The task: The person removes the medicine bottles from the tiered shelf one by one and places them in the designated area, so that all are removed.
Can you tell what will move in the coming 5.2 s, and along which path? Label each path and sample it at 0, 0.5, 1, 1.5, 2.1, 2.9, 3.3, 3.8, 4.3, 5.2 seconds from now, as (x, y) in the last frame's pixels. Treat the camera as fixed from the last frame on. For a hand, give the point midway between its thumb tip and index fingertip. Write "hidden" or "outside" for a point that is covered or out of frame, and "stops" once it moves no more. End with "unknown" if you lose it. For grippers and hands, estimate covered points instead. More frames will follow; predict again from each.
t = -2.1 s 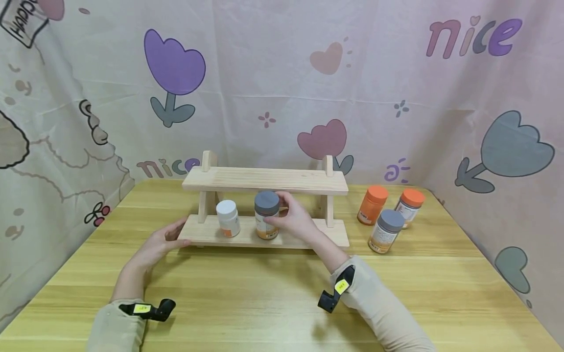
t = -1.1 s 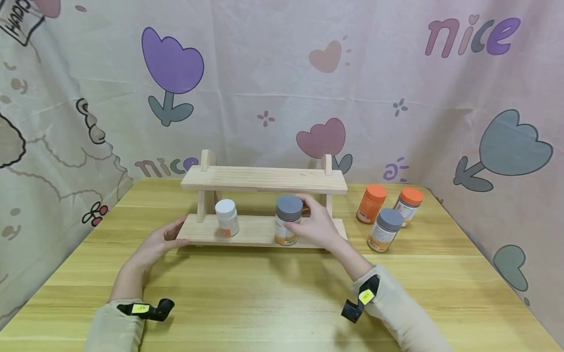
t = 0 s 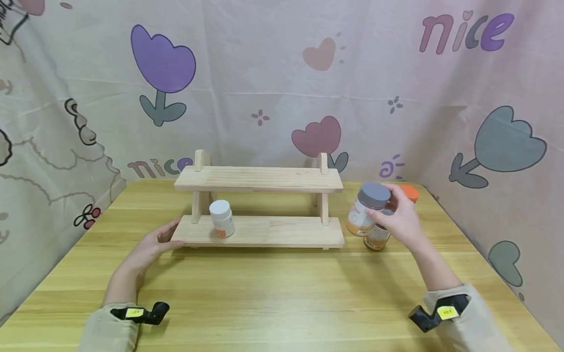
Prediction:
large gray-capped medicine bottle: (367, 208) (407, 199) (430, 200) (434, 212) (423, 225) (420, 230) stops
right hand: (369, 199) (413, 189) (438, 191) (442, 203) (431, 217) (426, 222) (427, 220) (434, 206) (406, 185) (285, 186)

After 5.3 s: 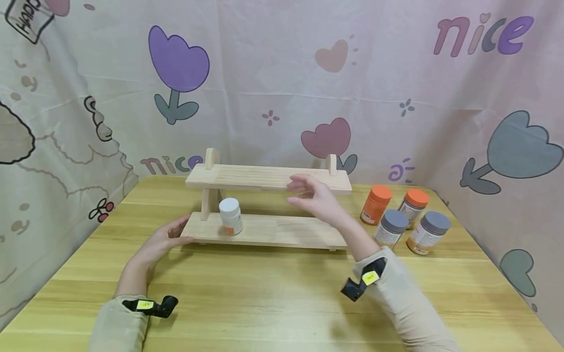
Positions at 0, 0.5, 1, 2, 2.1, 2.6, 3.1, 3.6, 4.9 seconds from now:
small white medicine bottle: (231, 216) (231, 216) (230, 216) (234, 219) (236, 219) (258, 216) (294, 211) (339, 210) (461, 200)
right hand: (284, 189) (244, 199) (222, 209) (225, 213) (227, 213) (251, 209) (288, 204) (335, 202) (465, 194)

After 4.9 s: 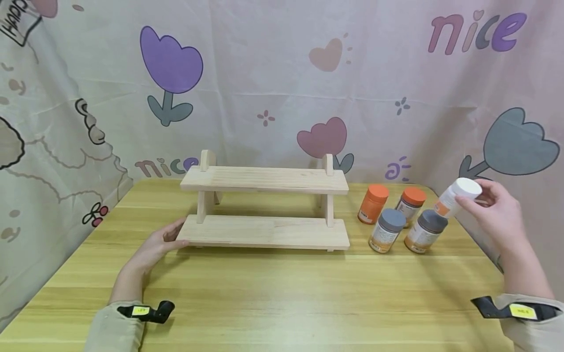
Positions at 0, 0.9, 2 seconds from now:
small white medicine bottle: (457, 198) (461, 225) (453, 236)
right hand: (462, 192) (467, 221) (460, 231)

